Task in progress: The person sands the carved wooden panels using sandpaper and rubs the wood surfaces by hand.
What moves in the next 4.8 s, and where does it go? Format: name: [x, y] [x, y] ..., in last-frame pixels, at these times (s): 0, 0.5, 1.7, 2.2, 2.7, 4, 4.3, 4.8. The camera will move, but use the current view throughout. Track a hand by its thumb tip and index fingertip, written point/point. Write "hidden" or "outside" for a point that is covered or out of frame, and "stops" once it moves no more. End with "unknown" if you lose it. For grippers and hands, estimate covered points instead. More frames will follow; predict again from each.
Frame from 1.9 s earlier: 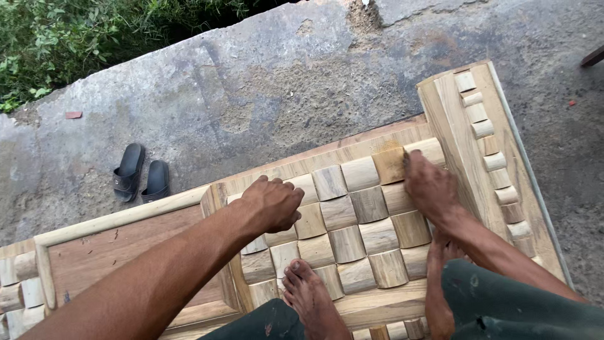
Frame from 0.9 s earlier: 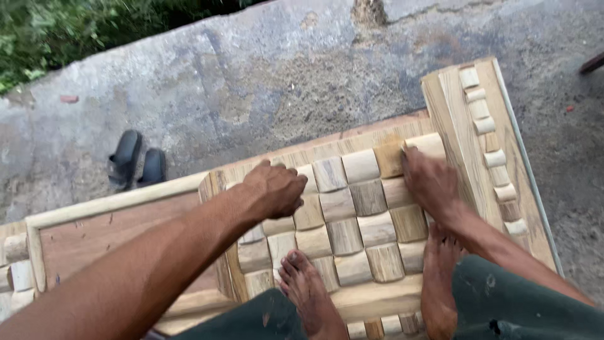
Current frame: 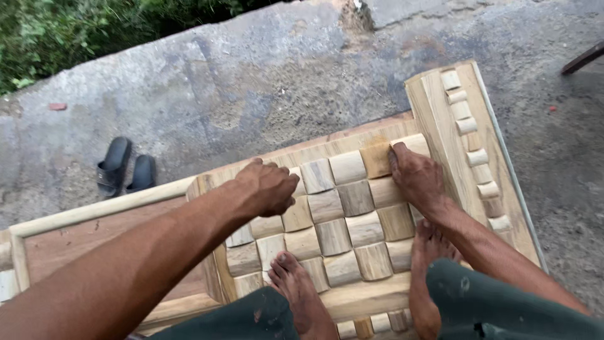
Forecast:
small dark reddish sandpaper piece: [393, 153] [392, 159] [384, 172] hidden hidden hidden hidden hidden
left hand: [294, 204]/[285, 192] [297, 200]/[285, 190] [298, 205]/[286, 199] [293, 210]/[278, 210] [297, 206]/[283, 203] [292, 214]/[284, 206] [297, 197]/[288, 195] [299, 204]/[287, 199]
right hand: [392, 163]/[397, 163] [392, 163]/[396, 163] [393, 179]/[390, 170] [384, 172]/[376, 158] [408, 158]/[406, 147] [393, 185]/[388, 161] [383, 189]/[379, 163] [383, 184]/[375, 159]

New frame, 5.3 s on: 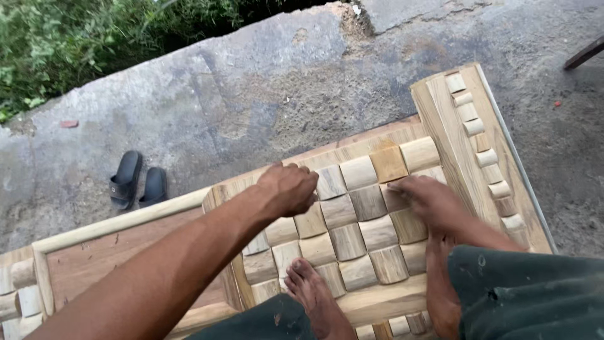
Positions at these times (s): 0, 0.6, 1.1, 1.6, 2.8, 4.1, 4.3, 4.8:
small dark reddish sandpaper piece: [394, 188] [413, 156] [406, 146] [397, 147] [391, 158] [402, 153] [419, 162] [411, 138]
left hand: [311, 199]/[301, 191] [303, 220]/[290, 211] [297, 226]/[283, 218] [295, 233]/[281, 221] [307, 228]/[290, 220] [303, 211]/[291, 201] [297, 209]/[287, 198] [304, 208]/[293, 200]
right hand: [406, 191]/[394, 176] [407, 156]/[414, 147] [402, 154]/[410, 146] [397, 159]/[405, 151] [387, 161]/[394, 154] [406, 157]/[419, 146] [411, 159]/[427, 150] [408, 144]/[428, 137]

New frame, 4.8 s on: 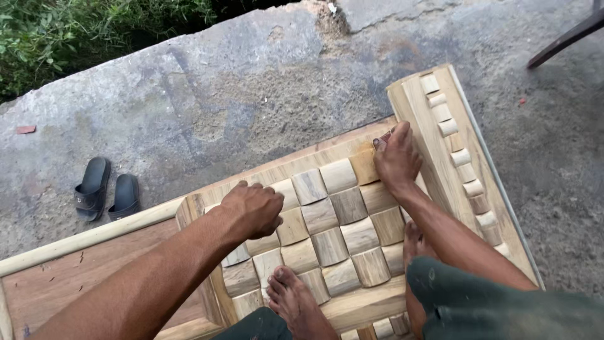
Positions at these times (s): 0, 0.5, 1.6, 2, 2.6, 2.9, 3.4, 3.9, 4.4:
small dark reddish sandpaper piece: [384, 140] [397, 143] [393, 143] [385, 150] hidden hidden hidden hidden hidden
left hand: [283, 217]/[271, 209] [284, 213]/[273, 202] [282, 211]/[270, 202] [284, 208]/[270, 199] [278, 212]/[266, 203] [270, 216]/[260, 205] [264, 200]/[256, 194] [182, 178]/[177, 183] [231, 185]/[223, 179]
right hand: [381, 146]/[399, 138] [399, 140]/[410, 132] [398, 164]/[388, 143] [405, 165]/[392, 146] [401, 162]/[388, 143] [402, 166]/[388, 147] [410, 168]/[391, 149] [412, 162]/[397, 141] [407, 167]/[396, 146]

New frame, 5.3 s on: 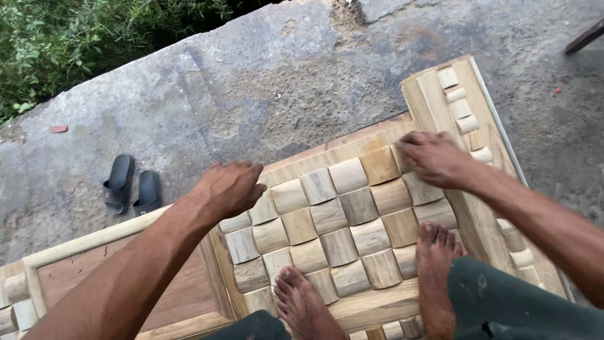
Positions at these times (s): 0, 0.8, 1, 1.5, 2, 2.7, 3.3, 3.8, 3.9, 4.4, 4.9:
small dark reddish sandpaper piece: hidden [405, 146] hidden hidden hidden [420, 156] [408, 161] hidden hidden hidden [393, 203]
left hand: [257, 190]/[248, 182] [268, 197]/[253, 194] [270, 195]/[258, 187] [273, 191]/[259, 188] [274, 200]/[264, 190] [276, 192]/[265, 183] [275, 200]/[263, 195] [275, 201]/[263, 192] [275, 203]/[263, 194] [290, 199]/[279, 188] [343, 191]/[326, 191]
right hand: [409, 160]/[392, 146] [420, 163]/[399, 143] [407, 177]/[393, 152] [398, 181]/[394, 157] [406, 184]/[398, 160] [399, 183]/[397, 160] [408, 181]/[401, 157] [395, 194]/[386, 170] [404, 197]/[390, 171] [417, 200]/[408, 170] [385, 202]/[376, 174]

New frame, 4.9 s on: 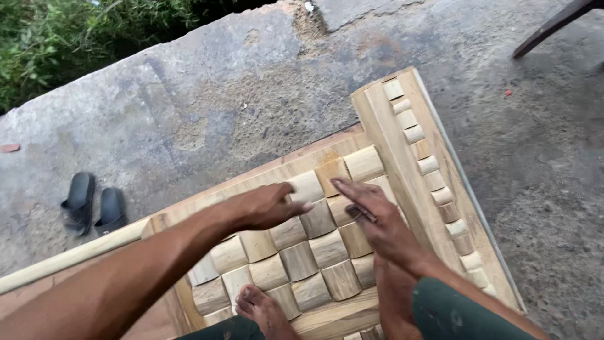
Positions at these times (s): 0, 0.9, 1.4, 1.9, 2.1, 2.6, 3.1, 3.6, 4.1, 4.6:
small dark reddish sandpaper piece: [357, 212] [382, 150] [371, 151] [350, 165] [382, 158] [375, 161] [373, 153] [363, 164] [362, 163] [356, 167]
left hand: [306, 203]/[293, 202] [289, 231]/[277, 220] [249, 246]/[240, 234] [221, 257]/[210, 241] [224, 257]/[214, 241] [218, 260]/[206, 245] [196, 275]/[185, 260] [195, 263]/[182, 252] [201, 268]/[190, 253] [198, 267]/[182, 249]
right hand: [349, 213]/[340, 184] [381, 154]/[385, 142] [375, 154]/[372, 151] [367, 163]/[366, 157] [377, 165]/[381, 158] [382, 164]/[383, 156] [375, 161]/[378, 152] [364, 171]/[371, 161] [365, 173]/[374, 162] [362, 175]/[367, 163]

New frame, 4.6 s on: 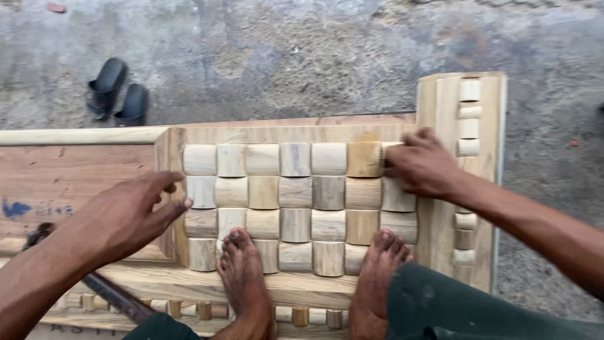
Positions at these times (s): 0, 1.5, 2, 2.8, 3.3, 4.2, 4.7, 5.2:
small dark reddish sandpaper piece: [389, 165] hidden hidden hidden hidden [397, 174] [385, 172] [402, 173]
left hand: [201, 207]/[190, 181] [243, 203]/[238, 185] [242, 196]/[236, 178] [246, 201]/[243, 186] [256, 209]/[253, 190] [206, 207]/[205, 184] [203, 203]/[196, 176] [194, 214]/[191, 182]
right hand: [392, 176]/[403, 166] [375, 157]/[385, 161] [386, 183]/[398, 184] [400, 177]/[405, 161] [410, 202]/[410, 195] [392, 178]/[403, 171] [389, 178]/[399, 170] [396, 180]/[407, 175]

